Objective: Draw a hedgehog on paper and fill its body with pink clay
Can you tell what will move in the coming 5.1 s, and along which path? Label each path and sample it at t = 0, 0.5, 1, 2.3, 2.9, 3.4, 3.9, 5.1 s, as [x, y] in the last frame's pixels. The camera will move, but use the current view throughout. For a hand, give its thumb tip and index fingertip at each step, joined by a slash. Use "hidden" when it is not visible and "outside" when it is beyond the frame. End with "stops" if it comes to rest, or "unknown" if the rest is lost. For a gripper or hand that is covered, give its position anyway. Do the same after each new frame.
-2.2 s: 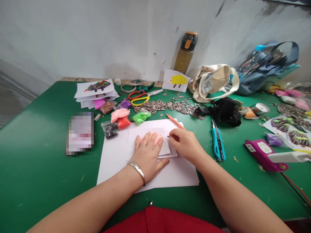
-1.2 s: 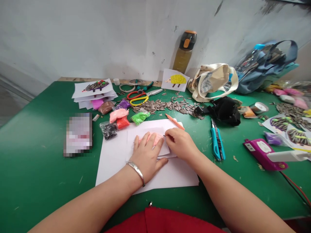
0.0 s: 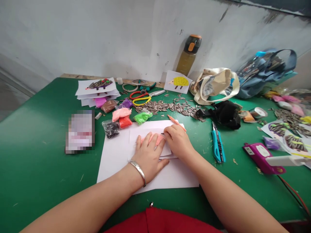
small thin dark stick: [162, 134] [160, 133] hidden [155, 132] [155, 134] stops
left hand: [167, 159]/[164, 139] [168, 160]/[164, 139] [169, 162]/[164, 139] [154, 153]/[151, 136] [155, 154]/[151, 135] [156, 154]/[152, 135] [157, 154]/[152, 134] [157, 154]/[153, 137]
right hand: [167, 132]/[165, 138] [164, 132]/[162, 137] [161, 131]/[160, 137] [160, 131]/[156, 134] [159, 131]/[155, 135] [159, 132]/[155, 136] [158, 131]/[154, 135] [158, 133]/[156, 137]

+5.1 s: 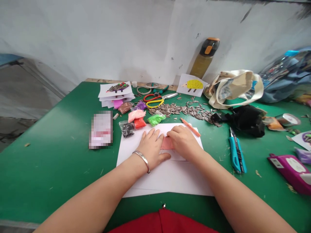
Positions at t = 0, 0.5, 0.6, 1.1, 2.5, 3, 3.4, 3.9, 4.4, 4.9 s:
small thin dark stick: [167, 137] [169, 136] [169, 138] [177, 136] [176, 148] [176, 149] [169, 150] hidden hidden hidden
left hand: [170, 156]/[166, 138] [171, 156]/[166, 137] [171, 156]/[165, 138] [170, 155]/[165, 138] [166, 156]/[165, 140] [166, 156]/[165, 140] [167, 155]/[166, 142] [168, 153]/[166, 144] [167, 153]/[165, 142] [166, 152]/[165, 145]
right hand: [172, 135]/[169, 139] [173, 136]/[169, 140] [173, 136]/[170, 140] [181, 134]/[177, 138] [181, 148]/[179, 154] [182, 149]/[181, 155] [176, 149]/[174, 155] [173, 150]/[170, 154] [171, 150]/[167, 153] [168, 150]/[164, 152]

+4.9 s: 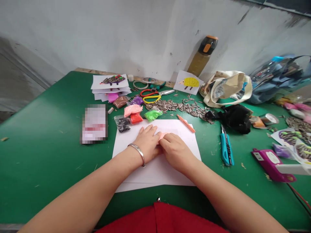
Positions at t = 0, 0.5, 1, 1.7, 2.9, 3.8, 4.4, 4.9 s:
small thin dark stick: hidden hidden hidden [169, 142] [158, 144] [173, 138] [171, 142] [171, 143]
left hand: [162, 148]/[160, 141] [160, 149]/[162, 138] [160, 150]/[160, 140] [158, 148]/[158, 142] [157, 140]/[159, 142] [153, 139]/[156, 142] [157, 147]/[158, 141] [157, 146]/[158, 140]
right hand: [164, 145]/[160, 147] [164, 146]/[159, 148] [163, 145]/[158, 147] [174, 141]/[170, 144] [164, 144]/[160, 147] [176, 137]/[172, 140] [174, 142]/[172, 147] [175, 143]/[173, 147]

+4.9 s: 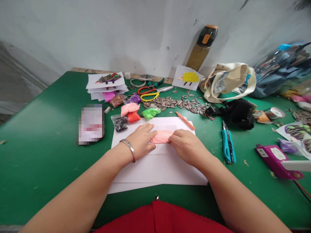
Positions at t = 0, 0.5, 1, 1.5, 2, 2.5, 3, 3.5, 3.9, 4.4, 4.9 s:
small thin dark stick: [170, 142] [170, 141] [169, 139] [156, 145] [155, 143] [152, 142] [155, 141] [171, 130] [168, 135] hidden hidden
left hand: [155, 145]/[157, 139] [155, 145]/[157, 138] [152, 146]/[156, 139] [151, 147]/[154, 142] [150, 147]/[154, 141] [151, 147]/[155, 140] [151, 147]/[154, 142] [157, 139]/[152, 138] [157, 136]/[156, 138] [156, 138]/[157, 135] [159, 141]/[158, 134]
right hand: [174, 141]/[172, 146] [174, 140]/[172, 144] [175, 138]/[172, 141] [161, 145]/[158, 147] [160, 144]/[159, 149] [156, 142]/[155, 147] [159, 141]/[156, 145] [177, 132]/[174, 135] [172, 135]/[169, 139] [165, 153]/[159, 151] [170, 153]/[163, 153]

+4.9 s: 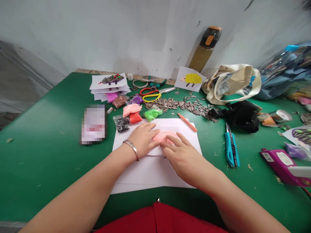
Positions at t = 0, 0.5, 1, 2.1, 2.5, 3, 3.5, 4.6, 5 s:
small thin dark stick: hidden hidden hidden hidden [166, 152] [166, 154] hidden [169, 146] [174, 141]
right hand: [171, 155]/[164, 155] [175, 154]/[167, 155] [171, 152]/[161, 150] [169, 152]/[161, 152] [172, 149]/[165, 151] [173, 152]/[167, 156] [167, 143]/[167, 148] [174, 143]/[174, 149] [179, 138]/[177, 144]

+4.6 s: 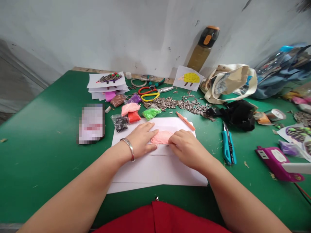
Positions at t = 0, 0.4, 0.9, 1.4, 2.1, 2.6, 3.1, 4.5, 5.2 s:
small thin dark stick: [167, 145] [173, 140] hidden hidden [165, 139] [165, 140] [165, 141] [173, 134] [169, 138]
left hand: [157, 146]/[159, 134] [157, 146]/[159, 136] [156, 146]/[159, 134] [156, 146]/[158, 134] [156, 147]/[158, 135] [154, 148]/[155, 138] [155, 155]/[157, 133] [157, 157]/[160, 134] [159, 158]/[161, 135]
right hand: [172, 142]/[173, 147] [177, 136]/[176, 142] [175, 140]/[176, 146] [179, 136]/[179, 144] [169, 138]/[164, 138] [168, 138]/[164, 140] [168, 139]/[162, 139] [176, 133]/[171, 135] [173, 136]/[169, 138]

